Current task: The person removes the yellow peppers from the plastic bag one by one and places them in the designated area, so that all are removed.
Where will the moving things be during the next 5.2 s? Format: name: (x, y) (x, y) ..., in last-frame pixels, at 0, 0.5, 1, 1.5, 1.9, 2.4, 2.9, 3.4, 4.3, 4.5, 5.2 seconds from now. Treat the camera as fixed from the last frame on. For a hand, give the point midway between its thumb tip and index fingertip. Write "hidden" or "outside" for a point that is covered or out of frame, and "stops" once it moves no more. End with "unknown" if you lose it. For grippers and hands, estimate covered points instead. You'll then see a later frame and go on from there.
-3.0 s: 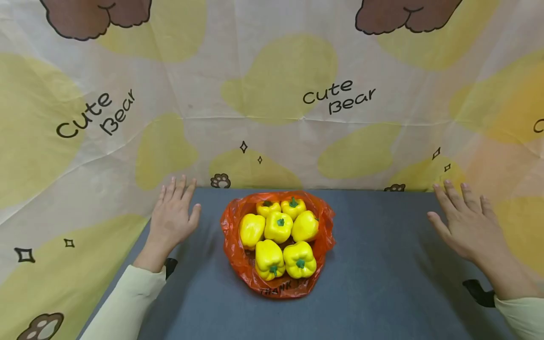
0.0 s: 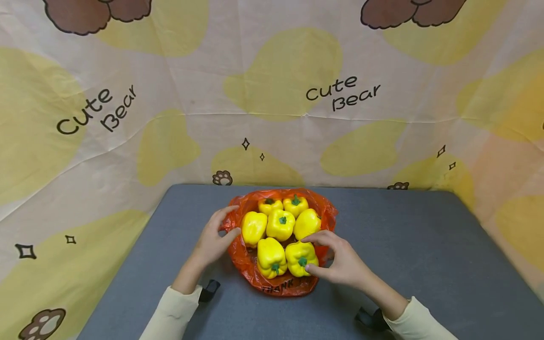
yellow bell pepper: (302, 259) (302, 259) (301, 259) (302, 260) (301, 258) (303, 251) (312, 236) (330, 216) (358, 205) (358, 206) (355, 212)
right hand: (301, 255) (296, 258) (293, 260) (294, 259) (294, 256) (296, 249) (305, 236) (324, 212) (355, 200) (355, 202) (351, 210)

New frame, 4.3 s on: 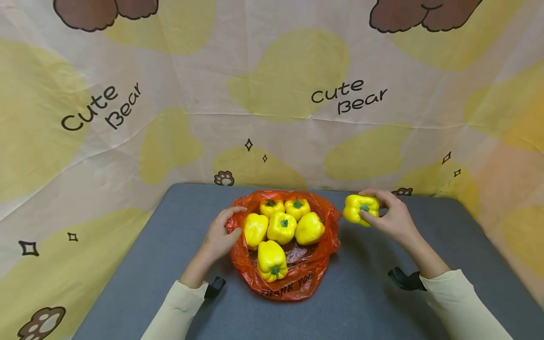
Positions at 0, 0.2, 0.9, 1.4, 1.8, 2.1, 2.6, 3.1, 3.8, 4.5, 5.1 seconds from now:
yellow bell pepper: (361, 210) (362, 211) (358, 216) (355, 220) (354, 221) stops
right hand: (358, 205) (359, 206) (354, 214) (350, 219) (350, 222) (350, 222) (350, 217) (345, 209) (319, 208) (293, 216) (283, 220)

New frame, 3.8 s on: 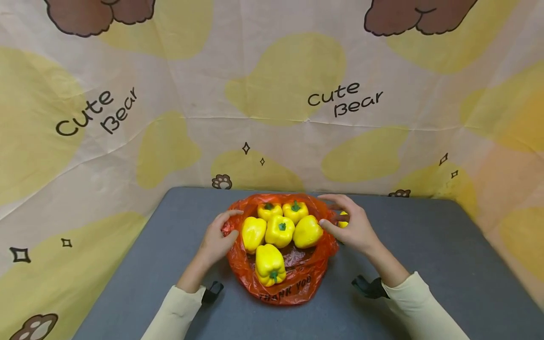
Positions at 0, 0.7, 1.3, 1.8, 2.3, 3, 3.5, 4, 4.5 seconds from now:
yellow bell pepper: (280, 230) (280, 230) (280, 230) (280, 230) (279, 231) (279, 230) (281, 228) (285, 221) (294, 213)
right hand: (317, 211) (291, 219) (281, 223) (275, 226) (272, 229) (272, 229) (273, 226) (279, 218) (292, 209)

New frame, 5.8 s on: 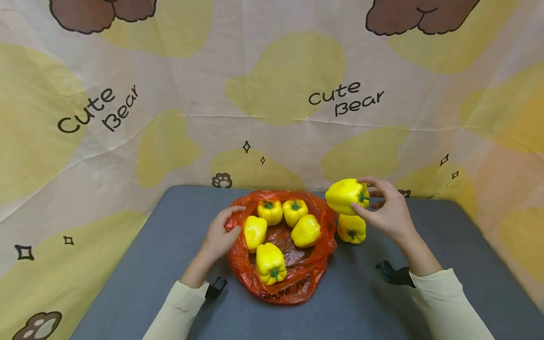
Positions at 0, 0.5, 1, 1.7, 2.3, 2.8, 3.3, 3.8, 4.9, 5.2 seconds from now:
yellow bell pepper: (347, 196) (367, 200) (380, 206) (379, 217) (379, 219) (379, 223) stops
right hand: (353, 194) (371, 200) (382, 205) (380, 214) (380, 215) (381, 222) (382, 226) (381, 224) (347, 218) (326, 222)

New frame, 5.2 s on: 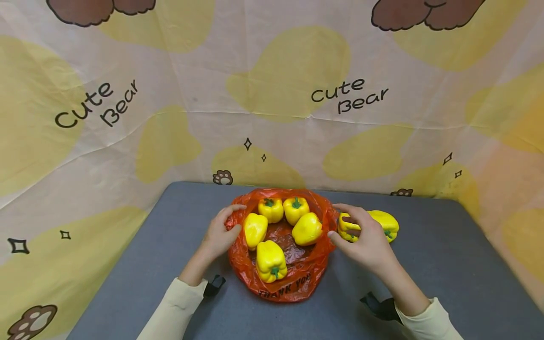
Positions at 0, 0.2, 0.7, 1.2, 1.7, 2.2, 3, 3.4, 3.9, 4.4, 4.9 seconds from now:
yellow bell pepper: (271, 261) (271, 261) (271, 261) (271, 261) (271, 261) (271, 261) (271, 261) (273, 257) (281, 247) (301, 229) (322, 220)
right hand: (328, 221) (314, 224) (282, 238) (269, 246) (265, 252) (262, 254) (262, 256) (263, 252) (272, 242) (293, 223) (315, 215)

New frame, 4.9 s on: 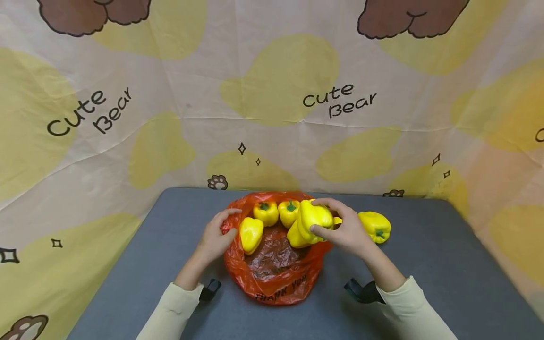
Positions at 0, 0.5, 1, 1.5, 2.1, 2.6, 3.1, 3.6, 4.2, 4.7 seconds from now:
yellow bell pepper: (315, 221) (338, 213) (358, 209) (387, 204) (405, 212) (407, 220) (405, 224) (404, 227) stops
right hand: (309, 216) (333, 208) (355, 203) (384, 198) (402, 204) (400, 213) (400, 217) stops

